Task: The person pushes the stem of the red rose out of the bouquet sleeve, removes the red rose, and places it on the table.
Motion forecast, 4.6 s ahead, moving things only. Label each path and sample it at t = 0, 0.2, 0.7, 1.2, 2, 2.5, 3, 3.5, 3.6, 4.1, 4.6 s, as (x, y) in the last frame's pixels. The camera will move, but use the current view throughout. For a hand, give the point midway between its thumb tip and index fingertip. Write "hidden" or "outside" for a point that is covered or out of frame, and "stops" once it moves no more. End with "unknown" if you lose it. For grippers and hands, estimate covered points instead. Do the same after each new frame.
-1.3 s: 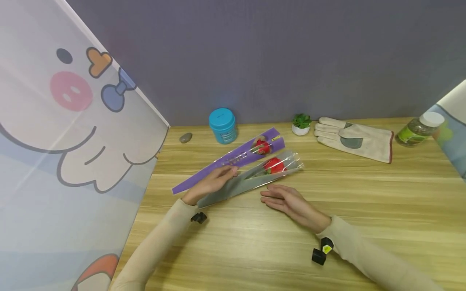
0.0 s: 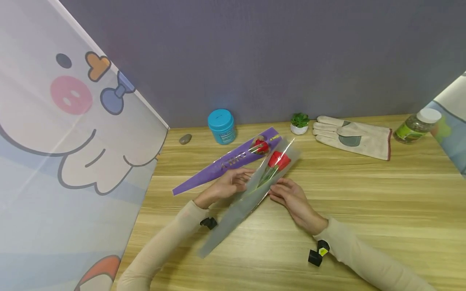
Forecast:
red rose with green stem: (268, 175) (272, 175) (277, 169) (281, 168) (280, 166) (288, 156) (302, 141) (306, 137) stops
gray translucent bouquet sleeve: (252, 195) (258, 196) (266, 194) (268, 196) (271, 190) (278, 177) (290, 162) (292, 158) stops
left hand: (251, 181) (254, 181) (263, 178) (267, 179) (265, 175) (267, 181) (269, 189) (269, 194) stops
right hand: (275, 187) (278, 184) (283, 179) (283, 179) (285, 175) (294, 163) (309, 148) (313, 143) stops

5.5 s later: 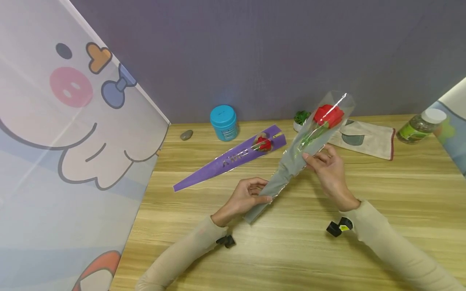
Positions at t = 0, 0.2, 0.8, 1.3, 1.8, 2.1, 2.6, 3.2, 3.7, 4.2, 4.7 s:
red rose with green stem: (311, 137) (309, 137) (307, 139) (308, 140) (310, 137) (311, 137) (311, 136) (319, 133) (327, 132) (324, 131) (323, 131)
left hand: (273, 195) (273, 196) (276, 197) (278, 197) (278, 198) (279, 199) (280, 199) (274, 200) (271, 196) (276, 189) (276, 186)
right hand: (311, 150) (309, 151) (304, 156) (303, 160) (304, 158) (307, 154) (308, 152) (312, 149) stops

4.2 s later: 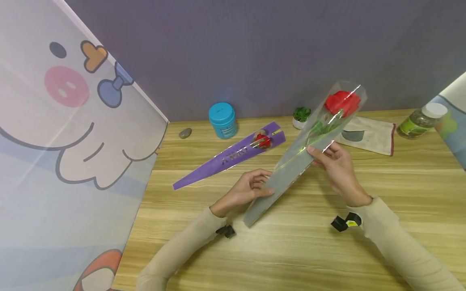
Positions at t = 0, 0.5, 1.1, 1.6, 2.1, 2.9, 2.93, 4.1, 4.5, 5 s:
red rose with green stem: (323, 128) (321, 128) (311, 129) (311, 128) (312, 127) (312, 127) (312, 127) (319, 121) (322, 121) (313, 125)
gray translucent bouquet sleeve: (301, 154) (300, 153) (294, 157) (295, 156) (292, 158) (292, 160) (292, 160) (297, 161) (297, 160) (293, 164)
right hand: (315, 145) (313, 146) (304, 153) (303, 154) (296, 158) (293, 165) (293, 165) (303, 156) (304, 156) (300, 160)

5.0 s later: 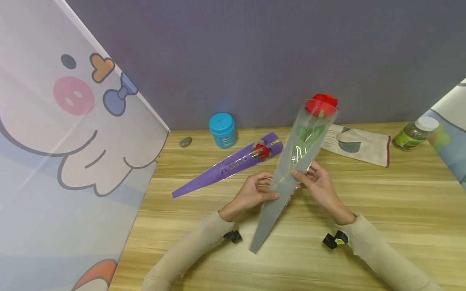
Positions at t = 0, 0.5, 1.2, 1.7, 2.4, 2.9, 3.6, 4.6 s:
red rose with green stem: (309, 134) (308, 136) (307, 136) (307, 136) (302, 128) (311, 125) (310, 128) (311, 131)
right hand: (297, 168) (297, 168) (295, 170) (291, 174) (287, 178) (293, 174) (296, 169) (297, 167)

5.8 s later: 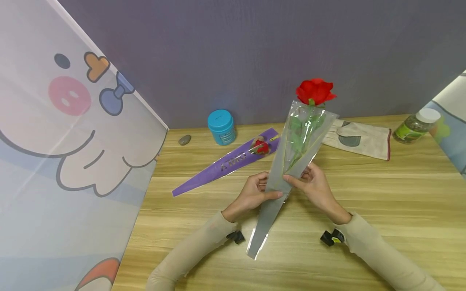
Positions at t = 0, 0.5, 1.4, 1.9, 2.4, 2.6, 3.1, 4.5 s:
red rose with green stem: (304, 126) (305, 124) (305, 121) (317, 118) (317, 118) (317, 119) (313, 121) (306, 133)
right hand: (289, 170) (287, 173) (284, 178) (289, 177) (290, 176) (289, 176) (289, 174) (339, 123)

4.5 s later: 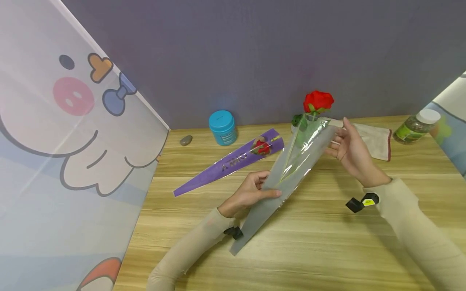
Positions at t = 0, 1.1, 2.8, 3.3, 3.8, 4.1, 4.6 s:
red rose with green stem: (307, 133) (319, 145) hidden (391, 131) (386, 155) (369, 171) (350, 187)
gray translucent bouquet sleeve: (283, 179) (284, 186) (263, 187) (254, 187) (252, 187) stops
left hand: (282, 190) (279, 200) (250, 194) (244, 189) (238, 189) stops
right hand: (339, 123) (334, 134) unknown

